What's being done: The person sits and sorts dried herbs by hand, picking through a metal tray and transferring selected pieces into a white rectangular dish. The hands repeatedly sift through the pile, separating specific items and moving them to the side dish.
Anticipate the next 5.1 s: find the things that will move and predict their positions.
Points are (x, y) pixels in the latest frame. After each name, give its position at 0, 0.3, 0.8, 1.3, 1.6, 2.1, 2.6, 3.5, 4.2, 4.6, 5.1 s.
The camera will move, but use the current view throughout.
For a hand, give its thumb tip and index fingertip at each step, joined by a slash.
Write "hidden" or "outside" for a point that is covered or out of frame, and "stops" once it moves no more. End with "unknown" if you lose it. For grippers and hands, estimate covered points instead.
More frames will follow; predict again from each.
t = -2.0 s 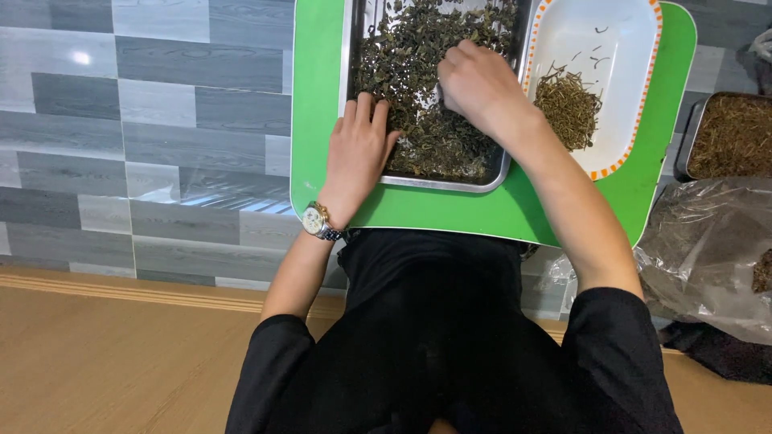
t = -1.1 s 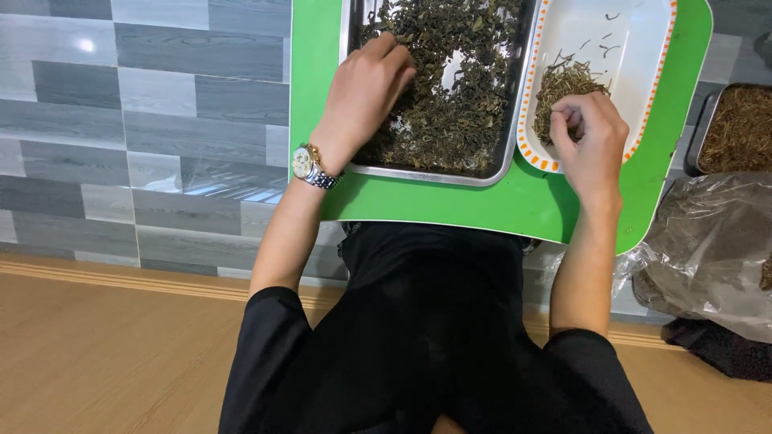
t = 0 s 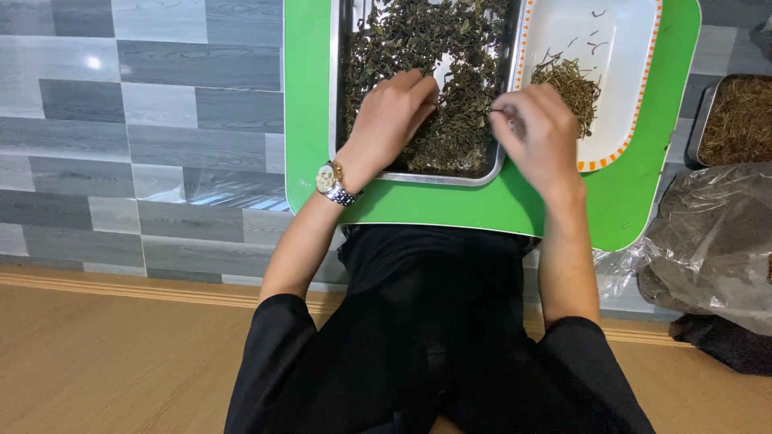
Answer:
pile of dried green herb leaves: (432, 84) (422, 83) (413, 87) (415, 88) (415, 93) (410, 88) (413, 84) (408, 83) (420, 88) (425, 89) (426, 103)
left hand: (426, 101)/(427, 101) (394, 74)/(381, 76) (382, 168)/(385, 110) (397, 113)/(398, 96) (392, 81)/(397, 68) (381, 130)/(376, 125) (389, 114)/(393, 109) (399, 119)/(392, 123) (399, 120)/(394, 112) (383, 108)/(397, 105) (391, 126)/(381, 125)
right hand: (494, 108)/(495, 109) (413, 163)/(410, 99) (413, 155)/(396, 86) (411, 111)/(409, 88) (419, 69)/(419, 52) (424, 133)/(422, 119) (428, 136)/(429, 118) (405, 122)/(410, 117) (490, 114)/(488, 120) (568, 107)/(568, 112) (527, 123)/(527, 133)

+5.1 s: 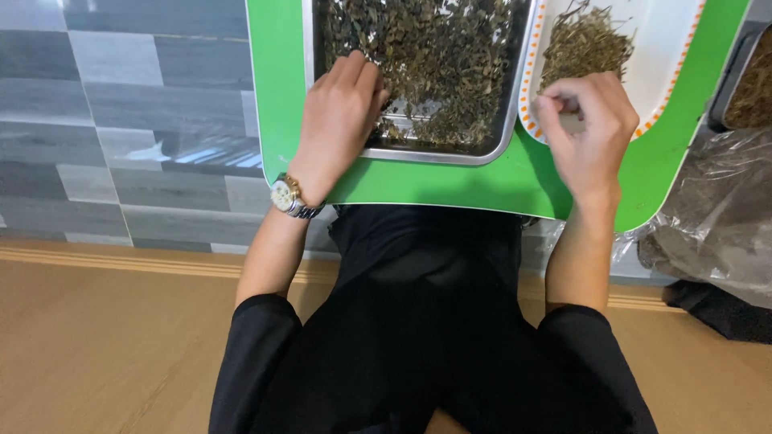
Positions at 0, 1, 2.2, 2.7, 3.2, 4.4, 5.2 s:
pile of dried green herb leaves: (425, 63) (418, 73) (412, 62) (419, 54) (398, 53) (404, 62) (412, 53)
left hand: (383, 90)/(371, 91) (412, 107)/(417, 118) (366, 90)/(363, 96) (383, 80)/(358, 71) (317, 53)/(302, 60) (435, 183)/(411, 129) (433, 137)/(410, 87)
right hand: (548, 90)/(547, 103) (465, 130)/(484, 118) (436, 98)/(438, 82) (413, 113)/(427, 63) (419, 96)/(430, 85) (414, 94)/(416, 33) (433, 64)/(439, 40)

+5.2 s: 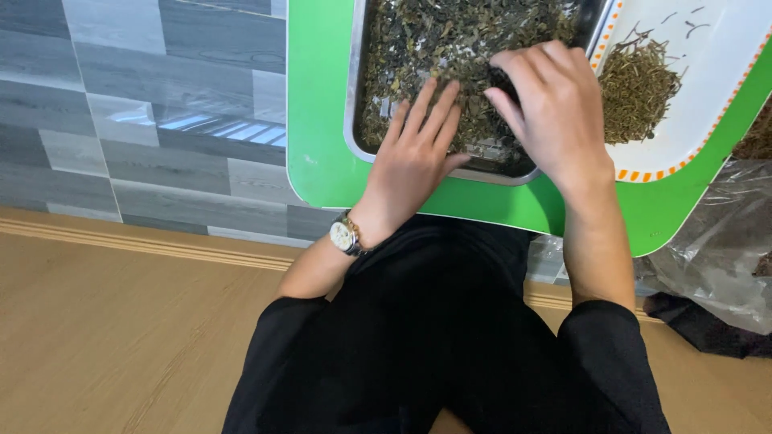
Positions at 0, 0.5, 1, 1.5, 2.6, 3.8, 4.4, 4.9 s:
pile of dried green herb leaves: (464, 70) (464, 68) (462, 79) (472, 84) (477, 83) (479, 95) stops
left hand: (472, 157)/(457, 104) (454, 174)/(439, 139) (443, 166)/(428, 125) (463, 153)/(452, 108) (463, 154)/(448, 110) (463, 141)/(434, 80) (462, 151)/(453, 123) (461, 154)/(452, 122)
right hand: (486, 84)/(498, 63) (470, 93)/(476, 74) (475, 74)/(461, 58) (483, 78)/(488, 57) (434, 57)/outside (480, 107)/(457, 92) (446, 27)/(451, 21) (452, 26)/(452, 20)

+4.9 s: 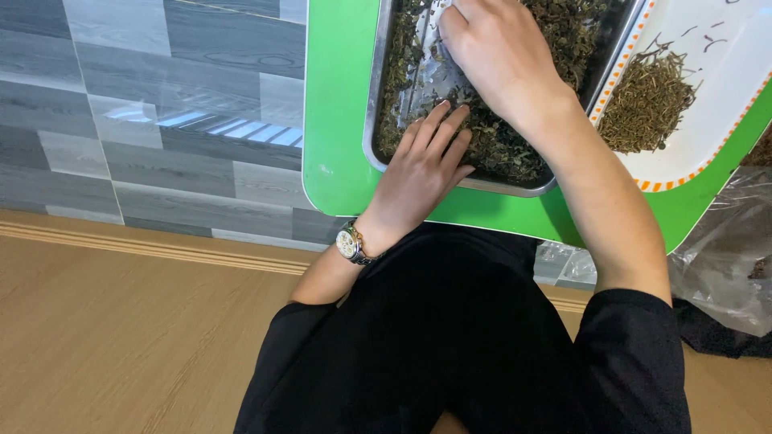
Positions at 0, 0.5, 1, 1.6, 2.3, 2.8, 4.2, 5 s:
pile of dried green herb leaves: (495, 111) (499, 105) (511, 104) (523, 101) (516, 87) (522, 85) (493, 101) (502, 95)
left hand: (474, 166)/(466, 134) (470, 132)/(437, 65) (476, 158)/(461, 102) (480, 141)/(464, 85) (444, 70)/(453, 53) (465, 89)/(462, 84) (460, 142)/(441, 85) (457, 56)/outside
right hand: (467, 38)/(467, 33) (585, 66)/(589, 76) (594, 138)/(623, 139) (591, 165)/(615, 170) (560, 130)/(578, 124) (495, 92)/(507, 68) (460, 65)/(467, 64) (500, 99)/(503, 111)

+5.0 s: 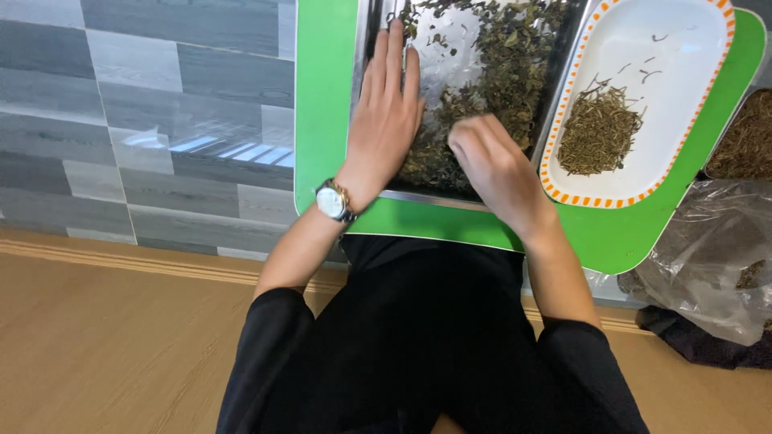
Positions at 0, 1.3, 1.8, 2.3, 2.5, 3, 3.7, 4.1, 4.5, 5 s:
pile of dried green herb leaves: (461, 130) (455, 135) (463, 139) (454, 141) (454, 143) (453, 137) (455, 140) (449, 141) (449, 141) (462, 142)
left hand: (425, 97)/(413, 48) (430, 130)/(432, 119) (413, 144)/(434, 125) (425, 119)/(424, 99) (461, 156)/(462, 95) (413, 144)/(441, 127) (440, 149)/(428, 132) (439, 149)/(428, 136) (438, 152)/(426, 138) (453, 115)/(443, 114)
right hand: (454, 135)/(458, 145) (445, 122)/(431, 102) (474, 97)/outside (449, 136)/(444, 101) (472, 142)/(469, 109) (478, 138)/(488, 37) (448, 58)/(450, 53) (457, 35)/(450, 25) (471, 60)/(476, 51) (624, 132)/(630, 142)

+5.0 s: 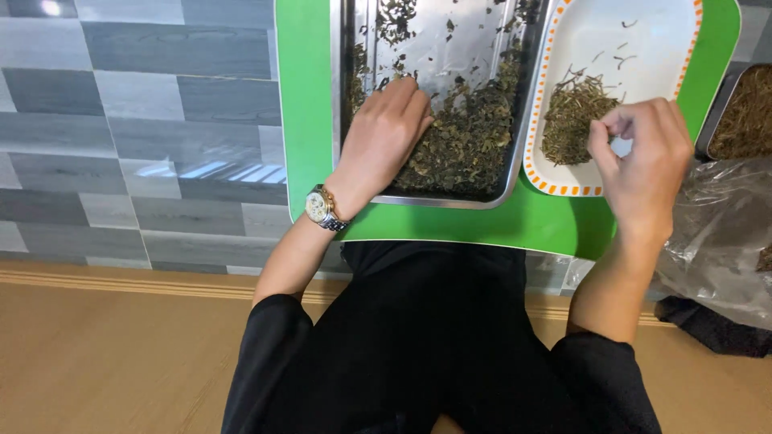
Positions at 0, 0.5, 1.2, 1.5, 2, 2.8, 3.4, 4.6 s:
pile of dried green herb leaves: (444, 142) (429, 138) (442, 140) (432, 134) (427, 129) (412, 116) (416, 120) (428, 132)
left hand: (433, 117)/(422, 117) (446, 139)/(484, 120) (442, 65)/(453, 52) (458, 79)/(480, 74) (471, 75)/(482, 70) (439, 160)/(442, 157) (482, 166)/(482, 143) (431, 128)/(446, 114)
right hand: (604, 119)/(610, 128) (593, 130)/(605, 147) (583, 133)/(593, 147) (580, 132)/(590, 148) (576, 136)/(585, 147) (439, 152)/(448, 156) (494, 156)/(501, 158) (490, 151)/(489, 92)

